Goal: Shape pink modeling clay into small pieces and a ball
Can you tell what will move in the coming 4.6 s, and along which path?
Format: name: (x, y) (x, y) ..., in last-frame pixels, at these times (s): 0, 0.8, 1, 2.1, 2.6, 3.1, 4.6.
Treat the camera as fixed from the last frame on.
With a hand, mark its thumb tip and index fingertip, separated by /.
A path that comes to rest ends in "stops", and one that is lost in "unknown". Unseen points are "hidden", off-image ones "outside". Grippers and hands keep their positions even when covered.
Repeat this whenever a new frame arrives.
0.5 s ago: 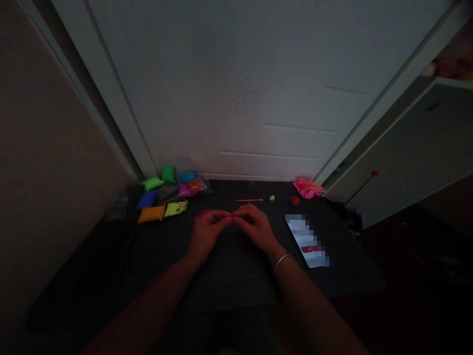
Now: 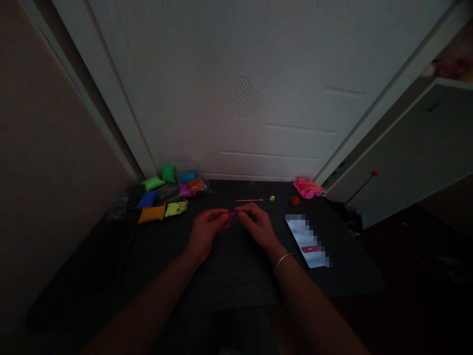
small flat pink clay piece: (231, 213) (233, 228) (234, 230) stops
left hand: (229, 216)/(227, 212) (225, 216)/(226, 212) (226, 224)/(232, 222) (231, 230)/(232, 232) (231, 231)/(232, 232) (232, 231)/(233, 233) (228, 229)/(231, 228)
right hand: (239, 214)/(235, 211) (236, 225)/(236, 228) (237, 229)/(238, 228) (233, 232)/(247, 230) (233, 234)/(248, 230) (232, 235)/(248, 230) (237, 222)/(238, 222)

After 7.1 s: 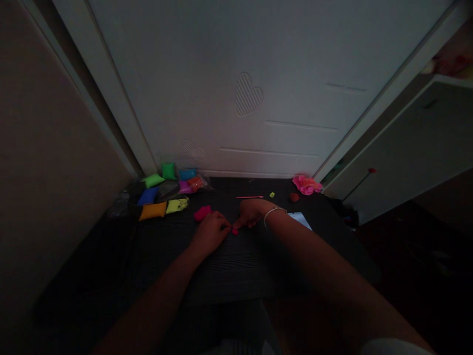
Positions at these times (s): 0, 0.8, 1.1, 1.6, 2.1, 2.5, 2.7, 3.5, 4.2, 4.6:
small flat pink clay piece: hidden (228, 216) (229, 217) (226, 210) (227, 209) (224, 205) stops
left hand: (229, 228)/(232, 230) (229, 214)/(229, 214) (230, 215)/(231, 217) (227, 210)/(227, 212) (229, 211)/(229, 212) (225, 208)/(225, 208) stops

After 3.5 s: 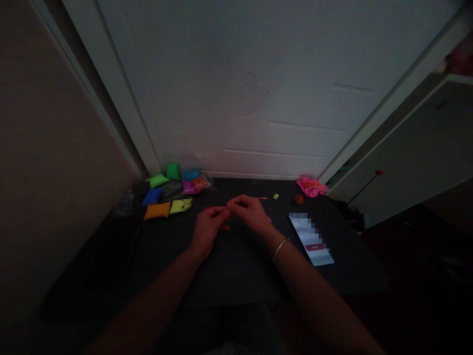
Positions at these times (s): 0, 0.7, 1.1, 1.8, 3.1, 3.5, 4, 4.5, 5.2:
small flat pink clay piece: (228, 208) (226, 203) (226, 205) (225, 206) (220, 206) (223, 207) (229, 211) (231, 225) (232, 225)
pink plastic sculpting knife: (268, 218) (268, 218) (268, 218) (268, 218) hidden (252, 208) (252, 210) (256, 212) (245, 215)
left hand: (231, 211)/(230, 210) (228, 208)/(227, 207) (229, 209)/(229, 208) (229, 209)/(228, 209) (228, 209)/(226, 209) (227, 208)/(226, 209) (235, 215)/(231, 212) (235, 226)/(235, 218) (219, 240)/(237, 232)
right hand: (228, 206)/(228, 206) (232, 204)/(230, 201) (231, 209)/(230, 208) (230, 215)/(228, 206) (239, 209)/(236, 200) (257, 209)/(259, 211) (257, 215)/(257, 217) (255, 211)/(252, 211) (249, 204)/(250, 207)

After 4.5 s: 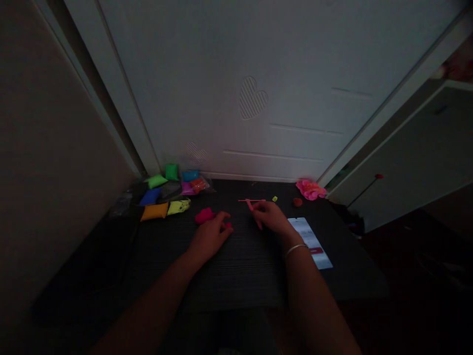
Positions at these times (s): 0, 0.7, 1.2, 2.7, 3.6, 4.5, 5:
pink plastic sculpting knife: (254, 214) (243, 217) (245, 215) (240, 215) stops
left hand: (233, 228)/(233, 220) (216, 242)/(235, 234) (229, 244)/(236, 229) (220, 241)/(234, 228) stops
right hand: (253, 213)/(250, 214) (247, 206)/(249, 209) (249, 205)/(250, 207) (243, 202)/(243, 202) (238, 204)/(238, 201) stops

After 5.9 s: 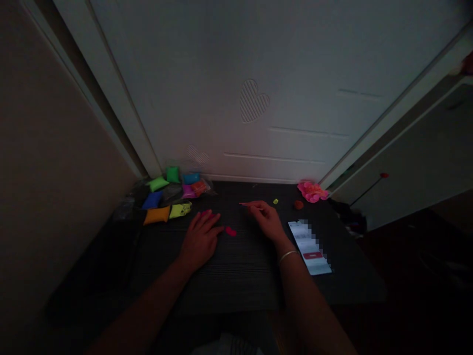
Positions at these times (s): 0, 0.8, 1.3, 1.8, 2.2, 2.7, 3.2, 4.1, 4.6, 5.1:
small flat pink clay piece: (231, 231) (231, 231) (227, 230) (230, 228) (227, 229) (229, 220) hidden hidden hidden hidden
large pink clay lump: (204, 214) (204, 214) (209, 218) (204, 215) (202, 215) (206, 218) (216, 229) (212, 230) (211, 232) (213, 228)
left hand: (215, 236)/(226, 228) (217, 238)/(230, 226) (213, 226)/(212, 209) (210, 219)/(201, 203) (209, 217)/(200, 206) (216, 220)/(210, 208) (225, 233)/(222, 217) (224, 233)/(222, 225) (225, 236)/(224, 231) (219, 225)/(215, 222)
right hand: (251, 207)/(247, 207) (248, 218)/(244, 218) (227, 234)/(227, 228) (238, 218)/(235, 212) (229, 232)/(230, 229) (234, 220)/(231, 216) (223, 238)/(217, 224) (219, 241)/(213, 227) (221, 242)/(219, 237) (220, 238)/(217, 223)

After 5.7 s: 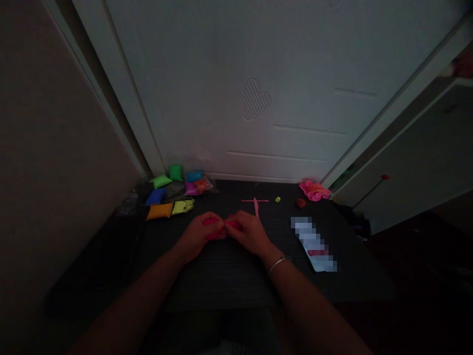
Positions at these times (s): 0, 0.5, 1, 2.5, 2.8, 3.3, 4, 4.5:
large pink clay lump: (214, 227) (209, 216) (215, 214) (217, 231) (216, 234) (196, 218) (204, 220) (209, 221)
small pink clay wad: hidden (238, 213) (241, 215) (233, 220) (247, 205) (255, 208) (273, 207) (272, 206)
left hand: (224, 223)/(221, 221) (216, 213)/(215, 205) (213, 211)/(213, 206) (228, 228)/(227, 228) (223, 222)/(222, 225) (193, 203)/(196, 203) (216, 220)/(221, 217) (216, 217)/(218, 204)
right hand: (227, 227)/(225, 225) (243, 208)/(238, 206) (231, 217)/(229, 210) (228, 222)/(225, 214) (253, 200)/(251, 198) (260, 199)/(257, 197) (282, 192)/(276, 208) (273, 191)/(271, 185)

